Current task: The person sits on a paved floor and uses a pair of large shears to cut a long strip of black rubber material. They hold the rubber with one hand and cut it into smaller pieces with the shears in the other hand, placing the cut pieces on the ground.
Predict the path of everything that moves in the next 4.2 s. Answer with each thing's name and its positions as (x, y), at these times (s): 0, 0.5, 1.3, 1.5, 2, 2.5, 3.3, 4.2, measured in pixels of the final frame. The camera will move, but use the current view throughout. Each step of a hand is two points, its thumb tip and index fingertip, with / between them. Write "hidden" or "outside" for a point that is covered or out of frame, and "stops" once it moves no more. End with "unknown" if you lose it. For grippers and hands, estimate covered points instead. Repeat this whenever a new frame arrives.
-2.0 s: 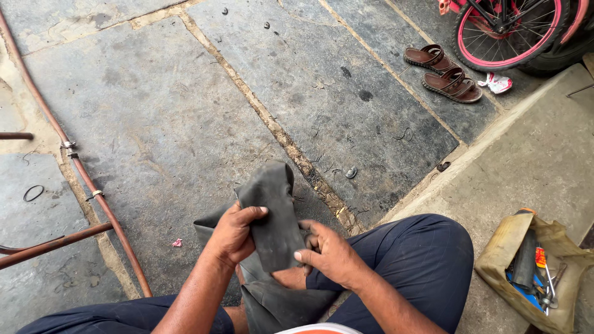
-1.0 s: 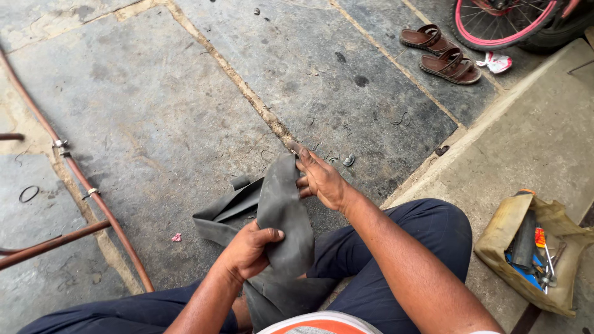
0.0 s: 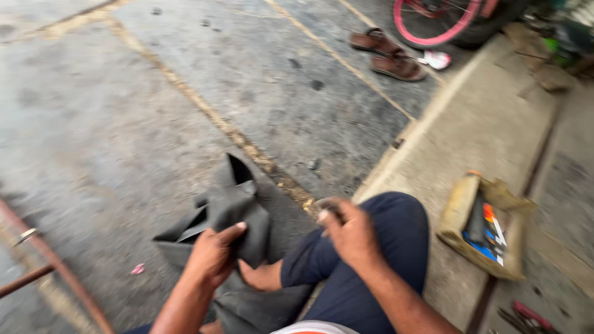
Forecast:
long black rubber strip: (237, 218) (249, 195) (285, 203) (296, 186) (311, 187) (304, 180) (287, 179) (294, 182)
large brass-handled shears: hidden hidden (433, 242) (409, 228) (355, 181) (355, 181) (343, 215) (331, 234)
left hand: (242, 226)/(246, 214) (248, 196)/(249, 199) (302, 212)/(295, 185) (319, 199)/(310, 173) (324, 197)/(323, 177) (321, 184)/(318, 166) (304, 185)/(294, 159) (312, 191)/(306, 168)
right hand: (322, 214)/(320, 202) (413, 301)/(412, 289) (418, 270)/(429, 258) (394, 261)/(391, 237) (335, 210)/(340, 195) (334, 210)/(338, 194) (331, 243)/(336, 227) (313, 254)/(322, 243)

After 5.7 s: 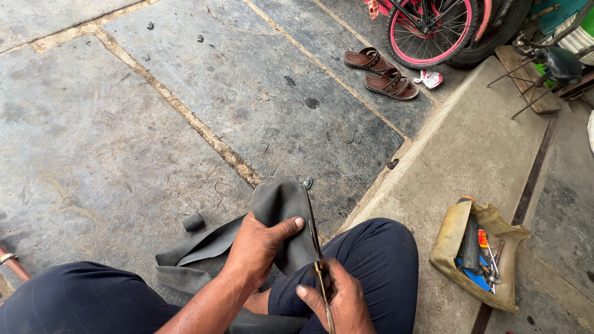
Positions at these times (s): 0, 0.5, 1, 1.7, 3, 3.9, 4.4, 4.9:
long black rubber strip: (281, 210) (281, 210) (283, 210) (285, 212) (285, 215) (286, 215) (291, 222) (294, 225)
large brass-handled shears: (319, 264) (320, 266) (320, 267) (320, 269) (321, 266) (319, 260) (322, 253) (323, 252)
left hand: (302, 222)/(298, 203) (302, 222)/(297, 202) (302, 223)/(299, 204) (304, 228)/(299, 207) (306, 233)/(299, 210) (305, 235)/(300, 211) (309, 241)/(302, 223) (310, 246)/(305, 229)
right hand: (300, 285)/(311, 273) (300, 285)/(314, 272) (299, 286)/(314, 273) (300, 286)/(314, 271) (301, 287)/(316, 274) (301, 283)/(308, 273) (302, 279)/(311, 255) (305, 280)/(318, 261)

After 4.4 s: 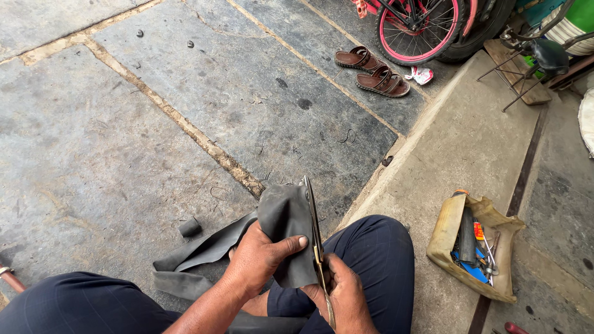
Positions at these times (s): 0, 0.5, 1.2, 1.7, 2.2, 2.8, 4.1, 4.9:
long black rubber strip: (286, 223) (289, 226) (307, 259) (298, 241) (282, 224) (282, 226) (287, 233) (287, 232)
large brass-handled shears: (318, 252) (320, 251) (342, 213) (331, 236) (338, 249) (324, 268) (320, 251) (318, 245)
left hand: (304, 241)/(297, 223) (305, 246)/(301, 229) (291, 237)/(313, 235) (300, 250)/(305, 233) (280, 234)/(283, 201) (290, 245)/(280, 206) stops
right hand: (300, 279)/(308, 255) (302, 280)/(315, 260) (327, 243)/(326, 220) (327, 272)/(317, 227) (326, 277)/(325, 249) (309, 295)/(313, 269) (317, 279)/(311, 262) (309, 293)/(310, 266)

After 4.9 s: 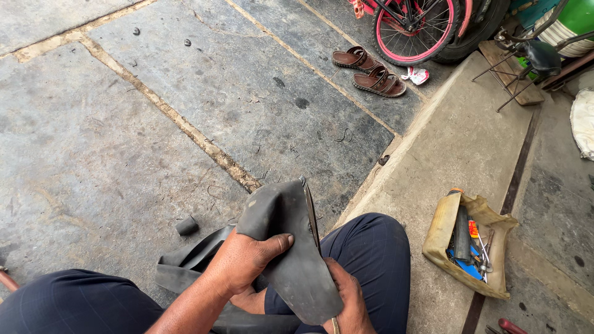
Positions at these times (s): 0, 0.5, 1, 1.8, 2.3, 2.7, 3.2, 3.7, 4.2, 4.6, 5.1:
long black rubber strip: (286, 227) (286, 225) (289, 230) (285, 226) (286, 224) (282, 225) (268, 216) (264, 216) (260, 217) (266, 218) (294, 259)
large brass-handled shears: (316, 241) (321, 246) (320, 242) (339, 237) (342, 224) (335, 227) (333, 269) (330, 268) (326, 270) (331, 266) (331, 229)
left hand: (291, 240)/(282, 201) (290, 239)/(286, 201) (296, 244)/(288, 212) (280, 229)/(277, 199) (293, 239)/(291, 204) (304, 241)/(294, 208) (290, 233)/(281, 197) (290, 233)/(279, 193) (288, 232)/(278, 199) (284, 231)/(285, 223) (290, 226)/(298, 219)
right hand: (308, 288)/(308, 262) (309, 283)/(310, 258) (305, 283)/(313, 251) (321, 268)/(321, 245) (320, 254)/(324, 225) (315, 255)/(321, 228) (324, 300)/(337, 259) (321, 300)/(335, 258) (319, 299)/(333, 263) (319, 295)/(330, 263) (317, 259)/(317, 234)

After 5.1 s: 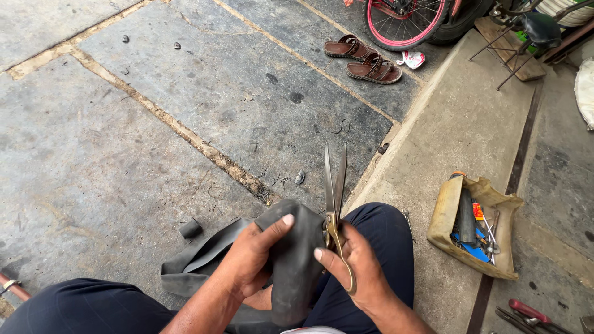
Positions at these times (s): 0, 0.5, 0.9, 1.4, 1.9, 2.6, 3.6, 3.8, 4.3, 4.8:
long black rubber strip: (295, 255) (312, 238) (310, 234) (266, 305) (277, 261) (261, 253) (286, 198) (240, 218) (224, 227) (225, 186)
large brass-handled shears: (331, 223) (360, 211) (358, 214) (299, 230) (306, 228) (308, 226) (414, 95) (340, 121) (335, 133) (342, 132)
left hand: (288, 223)/(297, 215) (276, 237)/(289, 208) (283, 234)/(290, 206) (281, 299)/(285, 272) (237, 242)/(230, 235) (237, 195)/(235, 191) (254, 293)/(243, 272) outside/(246, 297) (251, 312)/(250, 302) (243, 37)/(244, 34)
right hand: (319, 253)/(318, 229) (340, 237)/(345, 214) (339, 239)/(344, 217) (298, 267)/(285, 229) (301, 263)/(295, 233) (302, 260)/(295, 233) (376, 112)/(395, 91) (325, 139)/(336, 126) (320, 149)/(328, 141) (323, 147)/(332, 141)

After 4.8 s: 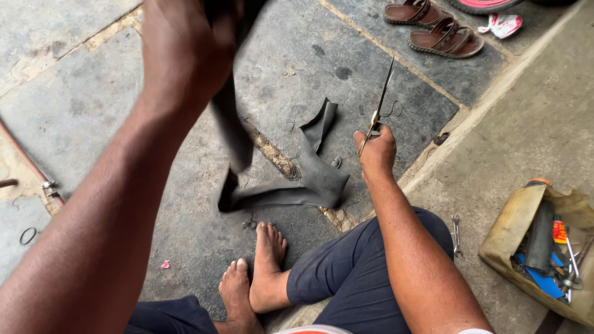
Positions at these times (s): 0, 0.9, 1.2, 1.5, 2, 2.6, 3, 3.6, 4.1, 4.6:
long black rubber strip: (237, 172) (276, 153) (276, 153) (276, 153) (276, 153) (276, 153) (276, 153) (276, 153) (279, 156) (243, 131)
large brass-handled shears: (375, 121) (352, 129) (357, 136) (372, 150) (398, 118) (461, 211) (467, 222) stops
small rolled black rubber piece: (216, 200) (216, 200) (216, 200) (207, 187) (225, 195) (256, 194) (223, 186) (216, 179) hidden hidden
left hand: (233, 15)/(238, 10) (248, 227)/(239, 217) (234, 215)/(231, 216) (210, 188)/(204, 189) (228, 203)/(228, 199) (261, 195)/(263, 179) (226, 169)/(246, 164) (216, 175)/(225, 179) (214, 167)/(217, 175) (210, 171)/(222, 170)
right hand: (356, 135)/(369, 128) (337, 145)/(355, 137) (343, 150)/(362, 144) (357, 158)/(376, 155) (375, 126)/(390, 136) (458, 223)/(467, 216) (392, 189)/(409, 167) (263, 292)/(286, 287) (305, 200)/(309, 164) (253, 175)/(255, 167)

